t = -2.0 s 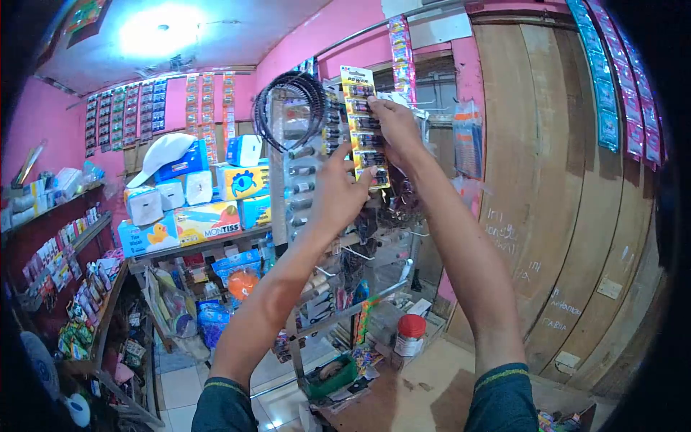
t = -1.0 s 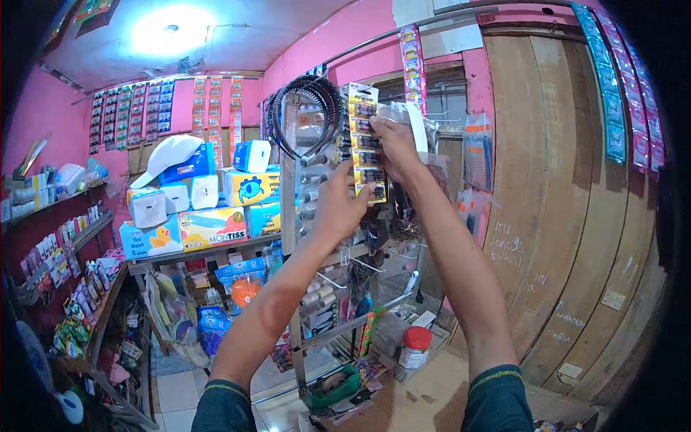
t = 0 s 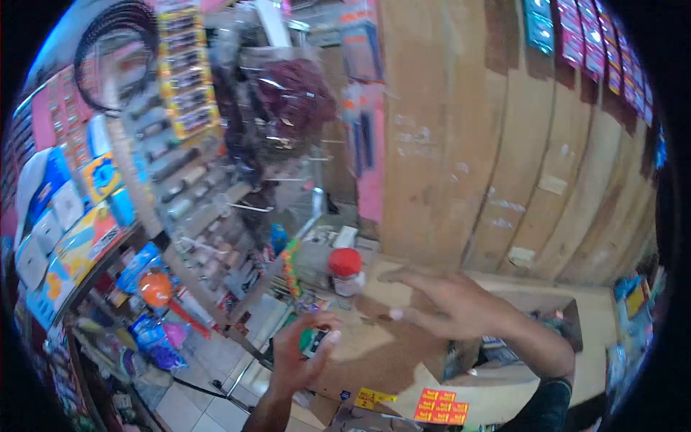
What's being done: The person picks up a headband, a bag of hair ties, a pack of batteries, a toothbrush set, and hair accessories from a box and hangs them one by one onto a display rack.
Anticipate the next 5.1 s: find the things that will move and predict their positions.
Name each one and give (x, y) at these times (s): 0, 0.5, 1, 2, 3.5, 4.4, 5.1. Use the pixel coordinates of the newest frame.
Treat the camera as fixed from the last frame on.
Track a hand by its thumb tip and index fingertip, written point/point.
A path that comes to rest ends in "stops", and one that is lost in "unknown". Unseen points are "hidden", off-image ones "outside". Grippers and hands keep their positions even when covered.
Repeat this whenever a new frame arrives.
green toothbrush set with pink toothpaste: hidden (538, 331) (538, 331) (543, 327) (361, 347) (248, 295) (211, 272)
left hand: (333, 334)/(330, 320) (445, 374)/(447, 368) (512, 346)/(515, 338) (515, 352)/(518, 338) (357, 363)/(347, 347) (237, 322)/(238, 308) (208, 310)/(214, 306)
right hand: (397, 315)/(389, 276) (508, 364)/(514, 354) (505, 367)/(515, 358) (562, 338)/(568, 330) (385, 353)/(383, 340) (266, 296)/(264, 285) (225, 270)/(222, 263)

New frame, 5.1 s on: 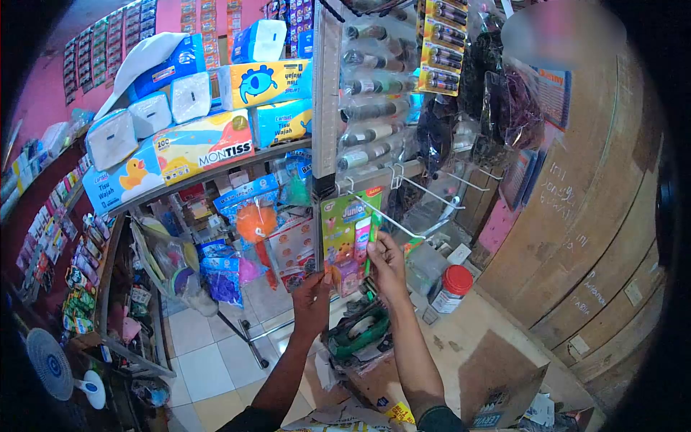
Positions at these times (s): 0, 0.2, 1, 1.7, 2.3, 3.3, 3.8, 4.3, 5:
green toothbrush set with pink toothpaste: (351, 240) (346, 238) (336, 229) stops
purple Junior toothbrush set: (540, 409) (540, 409) (540, 409) (540, 409) (552, 407) (571, 394) (579, 377) (514, 338) (408, 282)
left hand: (328, 277)/(333, 274) (322, 281)/(327, 281) (352, 320)/(353, 325) (517, 399)/(515, 398) (534, 420)/(534, 410) (568, 396)/(563, 396) (568, 383)/(566, 384) (496, 355)/(501, 347) (399, 312)/(396, 297)
right hand: (369, 244)/(365, 234) (363, 240)/(358, 232) (403, 329)/(403, 315) outside/(512, 425) (555, 428)/(563, 420) (567, 399)/(570, 393) (576, 387)/(593, 373) (512, 351)/(539, 324) (418, 299)/(435, 256)

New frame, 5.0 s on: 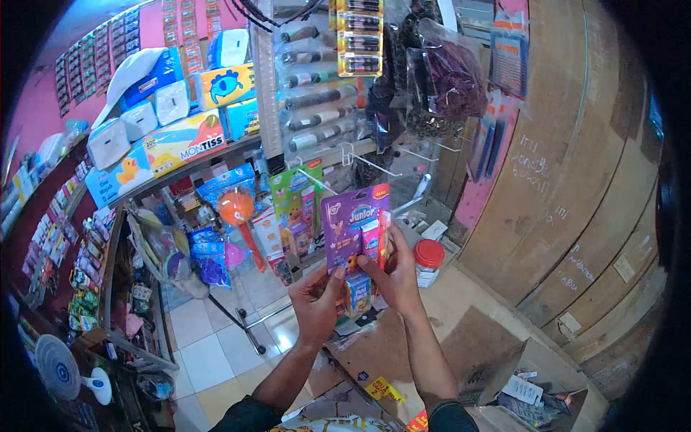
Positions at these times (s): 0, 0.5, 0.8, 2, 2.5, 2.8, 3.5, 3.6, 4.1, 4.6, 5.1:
purple Junior toothbrush set: (356, 246) (334, 234) (317, 217) (296, 208) stops
yellow panda toothbrush set: (526, 410) (526, 410) (526, 410) (526, 410) (526, 410) (526, 410) (532, 411) (536, 410) (542, 400) (561, 360) (516, 305)
left hand: (339, 269)/(338, 257) (318, 258)/(317, 246) (303, 241)/(303, 235) (351, 286)/(342, 284) (504, 350)/(502, 348) (541, 397)/(546, 390) (520, 405)/(531, 392) (526, 415)/(531, 400) (532, 403)/(529, 396) (556, 356)/(556, 356) (506, 308)/(508, 307)
right hand: (358, 259)/(378, 221) (334, 247)/(350, 210) (319, 230)/(332, 198) (392, 307)/(414, 276) (501, 391)/(529, 368) (544, 414)/(557, 405) (545, 418)/(545, 419) (546, 417)/(546, 418) (557, 395)/(562, 390) (563, 373)/(575, 364) (520, 318)/(531, 300)

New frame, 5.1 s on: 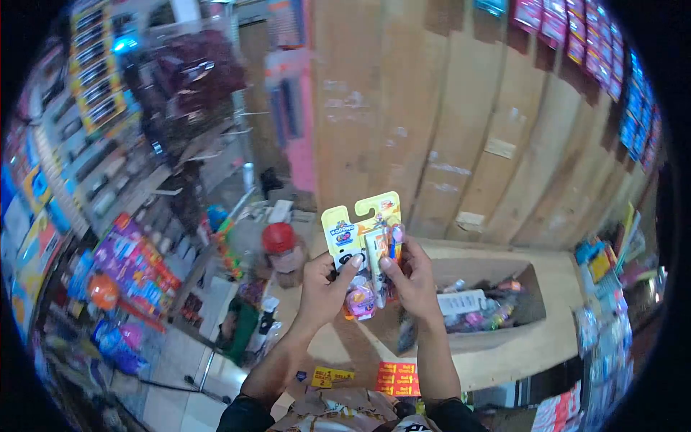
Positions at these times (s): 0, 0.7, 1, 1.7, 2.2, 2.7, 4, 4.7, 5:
yellow panda toothbrush set: (365, 251) (188, 267) (164, 271) (142, 266) (139, 265) stops
green toothbrush set with blue toothpaste: (507, 287) hidden hidden hidden hidden hidden (506, 289) (509, 297) (518, 302)
left hand: (356, 259)/(362, 255) (187, 287)/(192, 280) (167, 293)/(171, 287) (142, 290)/(139, 290) (141, 289)/(132, 290) (203, 313)/(193, 314) (484, 313)/(488, 300) (495, 303)/(505, 273) (510, 314)/(529, 279)
right hand: (382, 259)/(387, 235) (197, 265)/(194, 239) (174, 271)/(166, 246) (149, 270)/(149, 245) (156, 269)/(157, 239) (244, 302)/(239, 270) (512, 296)/(521, 287) (518, 299)/(523, 296) (526, 307)/(529, 301)

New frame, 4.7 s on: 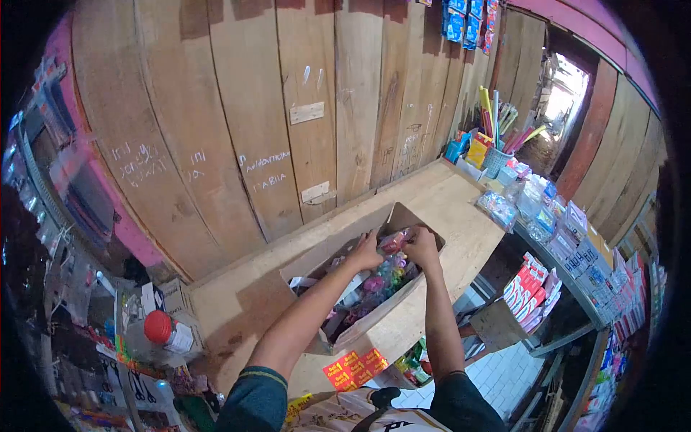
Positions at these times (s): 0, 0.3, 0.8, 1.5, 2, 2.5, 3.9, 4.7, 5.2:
green toothbrush set with blue toothpaste: (395, 242) (408, 240) (413, 253) (334, 294) (208, 381) (165, 412) (106, 426) (103, 431) (103, 431)
left hand: (382, 258)/(375, 225) (404, 259)/(402, 217) (399, 279)/(388, 224) (296, 289)/(301, 282) (196, 391)/(200, 381) (170, 426)/(165, 415) outside (207, 411)/(204, 411) (321, 324)/(320, 317)
right hand: (403, 242)/(406, 235) (416, 245)/(416, 237) (434, 267)/(447, 243) (376, 337)/(390, 304) (269, 402)/(258, 364) (185, 415)/(165, 385) (118, 430)/(94, 404) (218, 409)/(197, 385) (324, 357)/(318, 339)

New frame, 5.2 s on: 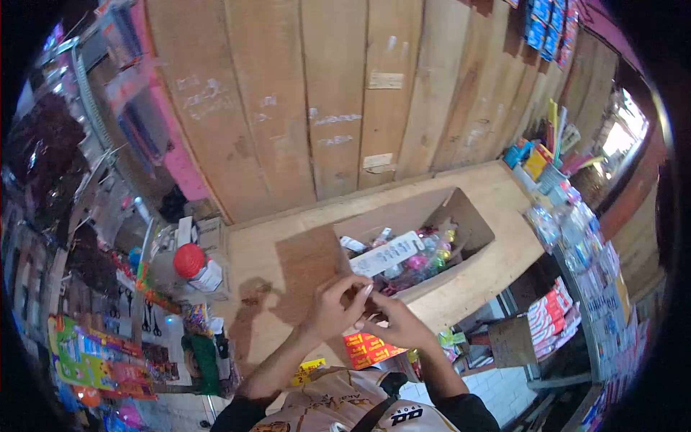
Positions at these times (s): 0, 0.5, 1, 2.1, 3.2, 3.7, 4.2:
purple toothbrush multipack with white back: (387, 254) (402, 248) (393, 251) (321, 248) (121, 350) stops
left hand: (365, 289)/(366, 282) (390, 256)/(391, 231) (367, 279)/(382, 243) (331, 295)/(342, 267) (177, 386)/(173, 370) (175, 385)/(172, 370) (172, 383)/(168, 370)
right hand: (359, 324)/(357, 304) (413, 242)/(419, 225) (406, 253)/(412, 232) (324, 233)/(324, 205) (86, 352)/(74, 329) (87, 350)/(74, 328) (94, 353)/(76, 324)

